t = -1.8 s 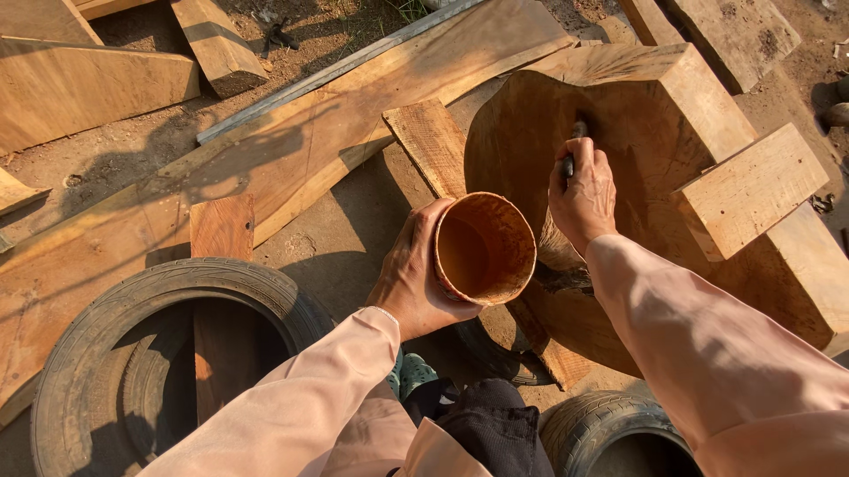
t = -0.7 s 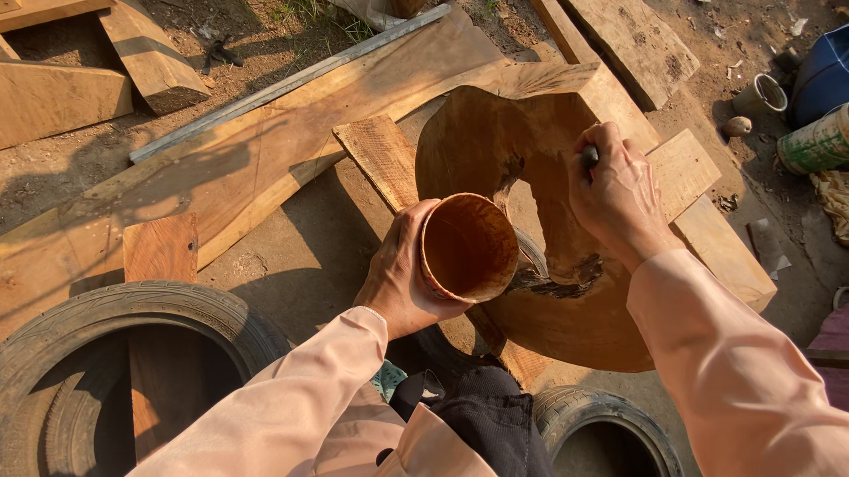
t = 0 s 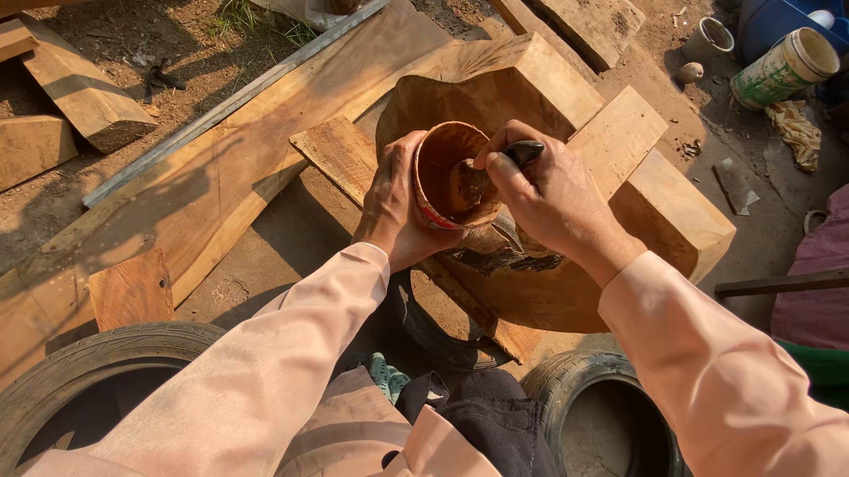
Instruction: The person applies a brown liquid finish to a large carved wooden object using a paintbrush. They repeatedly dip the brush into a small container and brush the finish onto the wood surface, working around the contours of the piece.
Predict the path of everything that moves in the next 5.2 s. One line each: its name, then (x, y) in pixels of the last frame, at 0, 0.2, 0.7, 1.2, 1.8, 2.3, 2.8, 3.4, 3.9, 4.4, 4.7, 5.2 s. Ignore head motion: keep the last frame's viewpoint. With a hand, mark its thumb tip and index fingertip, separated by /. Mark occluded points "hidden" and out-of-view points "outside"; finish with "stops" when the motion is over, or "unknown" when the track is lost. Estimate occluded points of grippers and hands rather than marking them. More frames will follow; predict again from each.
small red cup of brown finish: (455, 176) (468, 175) (508, 120) (440, 148) (411, 159) (416, 158) (414, 157) (398, 160) (395, 162) (387, 163) stops
dark-handled paintbrush: (494, 162) (511, 163) (614, 122) (572, 118) (579, 117) (543, 117) (528, 112) (512, 92) (529, 95) (498, 104) (449, 110) (444, 113)
left hand: (461, 227)/(425, 128) (475, 225)/(440, 127) (515, 177)/(472, 79) (458, 197)/(402, 112) (432, 210)/(370, 123) (434, 210)/(373, 121) (432, 212)/(371, 123) (422, 212)/(354, 124) (419, 214)/(352, 127) (409, 214)/(340, 129) stops
right hand: (493, 151)/(484, 161) (508, 164)/(498, 165) (641, 124)/(614, 121) (567, 129)/(563, 120) (575, 133)/(570, 125) (547, 134)/(546, 123) (521, 121)/(521, 114) (514, 92)/(513, 87) (526, 106)/(528, 99) (485, 114)/(487, 109) (440, 113)/(441, 101) (444, 115)/(448, 101)

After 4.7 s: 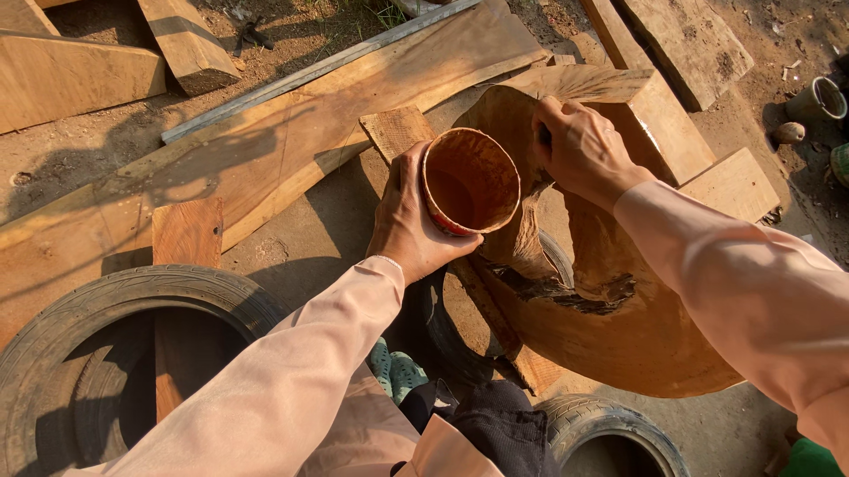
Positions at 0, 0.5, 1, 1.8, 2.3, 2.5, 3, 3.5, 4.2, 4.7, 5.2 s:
small red cup of brown finish: (471, 182) (469, 185) (476, 192) (465, 203) (475, 214) (487, 224) (499, 241) (564, 268) (627, 338) (647, 384) outside
dark-handled paintbrush: (544, 135) (537, 137) (560, 138) (621, 149) (722, 131) (692, 148) (708, 121) (800, 379) (777, 393) (738, 402) (806, 421)
left hand: (478, 237)/(433, 139) (480, 239)/(434, 142) (483, 245)/(439, 148) (475, 258)/(431, 159) (483, 269)/(438, 168) (490, 279)/(448, 177) (502, 298)/(467, 196) (551, 325)/(549, 213) (594, 390)/(631, 277) (607, 431)/(658, 322) outside/(762, 438)
right hand: (533, 136)/(538, 124) (537, 139)/(546, 126) (559, 136)/(562, 134) (620, 161)/(621, 154) (726, 124)/(718, 137) (685, 140)/(686, 145) (715, 110)/(706, 116) (803, 393)/(805, 377) (762, 426)/(773, 414) (725, 421)/(733, 413) (843, 471)/(827, 457)

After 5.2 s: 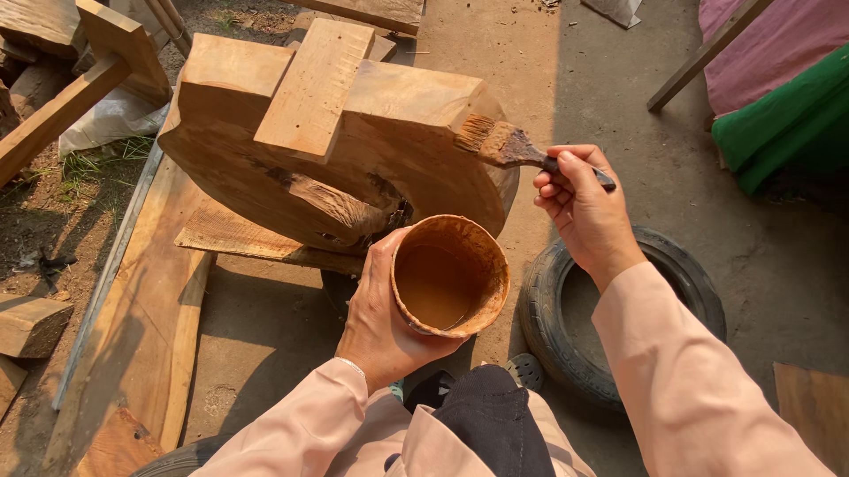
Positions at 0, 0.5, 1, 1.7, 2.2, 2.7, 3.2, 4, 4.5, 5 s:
small red cup of brown finish: (450, 276) (706, 232) (802, 93) outside outside outside outside outside outside outside
dark-handled paintbrush: (528, 155) (777, 337) outside outside outside outside outside outside outside outside
left hand: (470, 331)/(413, 225) (723, 282)/(679, 185) (824, 156)/(781, 48) outside outside outside outside outside outside outside
right hand: (574, 164)/(563, 164) (791, 330)/(779, 332) outside outside outside outside outside outside outside outside

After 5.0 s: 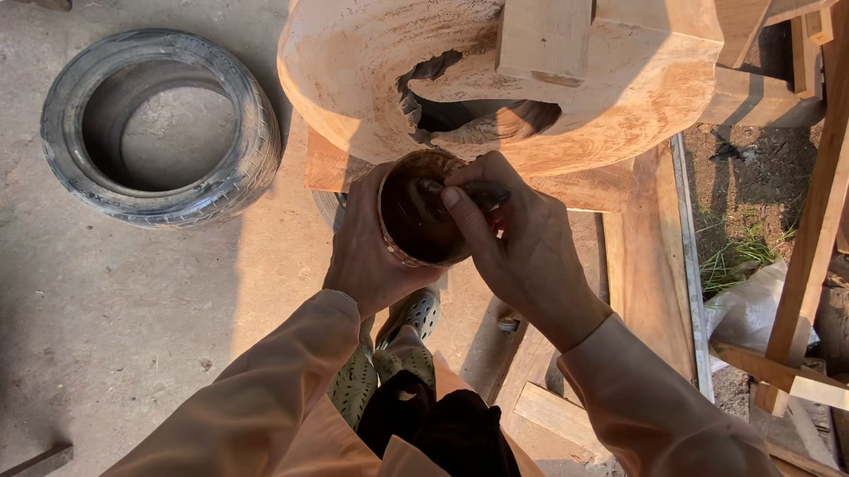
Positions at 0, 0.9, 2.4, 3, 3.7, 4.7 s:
small red cup of brown finish: (427, 209) (447, 198) (304, 101) (305, 93) stops
dark-handled paintbrush: (458, 197) (463, 196) (489, 146) (553, 136) (514, 131) (486, 123)
left hand: (448, 265)/(402, 165) (458, 255)/(429, 130) (310, 164)/(271, 33) (308, 163)/(268, 19) (306, 161)/(266, 16) (312, 165)/(273, 11)
right hand: (448, 198)/(457, 189) (451, 195)/(462, 184) (515, 153)/(511, 155) (566, 146)/(554, 142) (526, 162)/(512, 154) (504, 157)/(491, 151)

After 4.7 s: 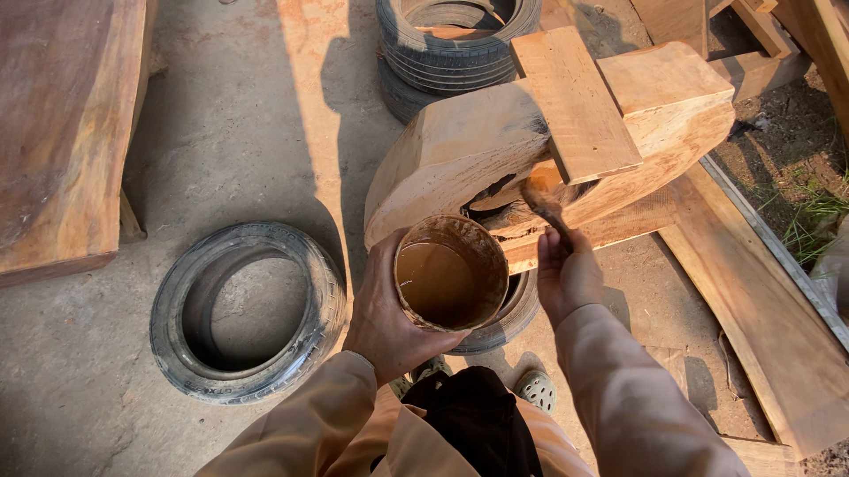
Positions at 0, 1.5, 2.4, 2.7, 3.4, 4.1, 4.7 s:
small red cup of brown finish: (450, 274) (438, 280) (409, 273) (398, 278) (379, 299) (420, 375) (416, 401)
dark-handled paintbrush: (550, 215) (505, 214) (473, 268) (487, 235) (461, 233) (434, 241) (508, 210)
left hand: (473, 325)/(412, 226) (461, 335)/(405, 232) (437, 325)/(368, 228) (428, 330)/(357, 234) (419, 346)/(338, 259) (461, 419)/(356, 347) (468, 435)/(349, 382)
right hand: (579, 236)/(566, 236) (517, 249)/(527, 239) (462, 269)/(473, 253) (486, 263)/(499, 250) (471, 264)/(483, 248) (451, 259)/(453, 244) (521, 234)/(527, 217)

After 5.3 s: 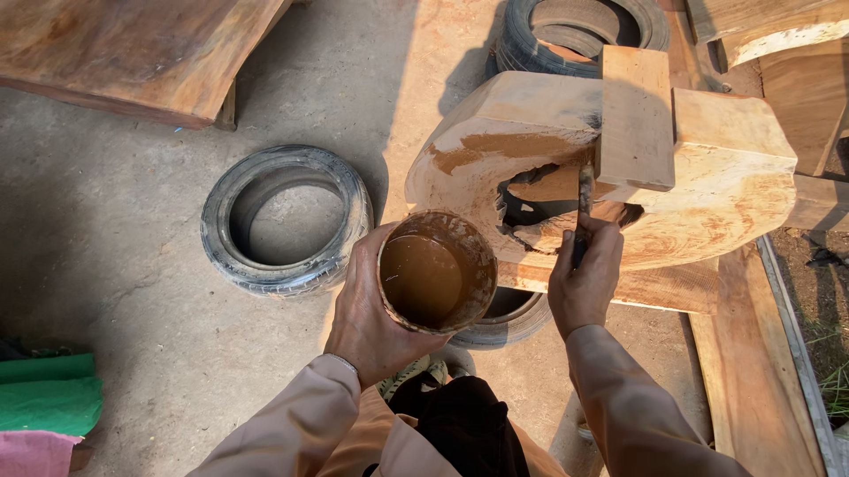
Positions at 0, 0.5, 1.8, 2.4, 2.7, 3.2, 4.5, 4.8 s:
small red cup of brown finish: (436, 272) (451, 275) (421, 244) (387, 223) (365, 217) (367, 211) (359, 219) (381, 219)
dark-handled paintbrush: (584, 205) (577, 187) (476, 183) (469, 216) (500, 216) (489, 219) (456, 221) (462, 221)
left hand: (459, 327)/(402, 222) (474, 332)/(419, 221) (428, 306)/(403, 184) (387, 283)/(369, 163) (371, 274)/(352, 160) (370, 270)/(348, 153) (360, 279)/(350, 163) (381, 279)/(377, 162)
right hand: (564, 226)/(576, 217) (554, 219)/(566, 209) (470, 223)/(480, 206) (474, 227)/(474, 224) (517, 236)/(512, 230) (505, 252)/(497, 243) (471, 242)/(459, 234) (477, 245)/(466, 239)

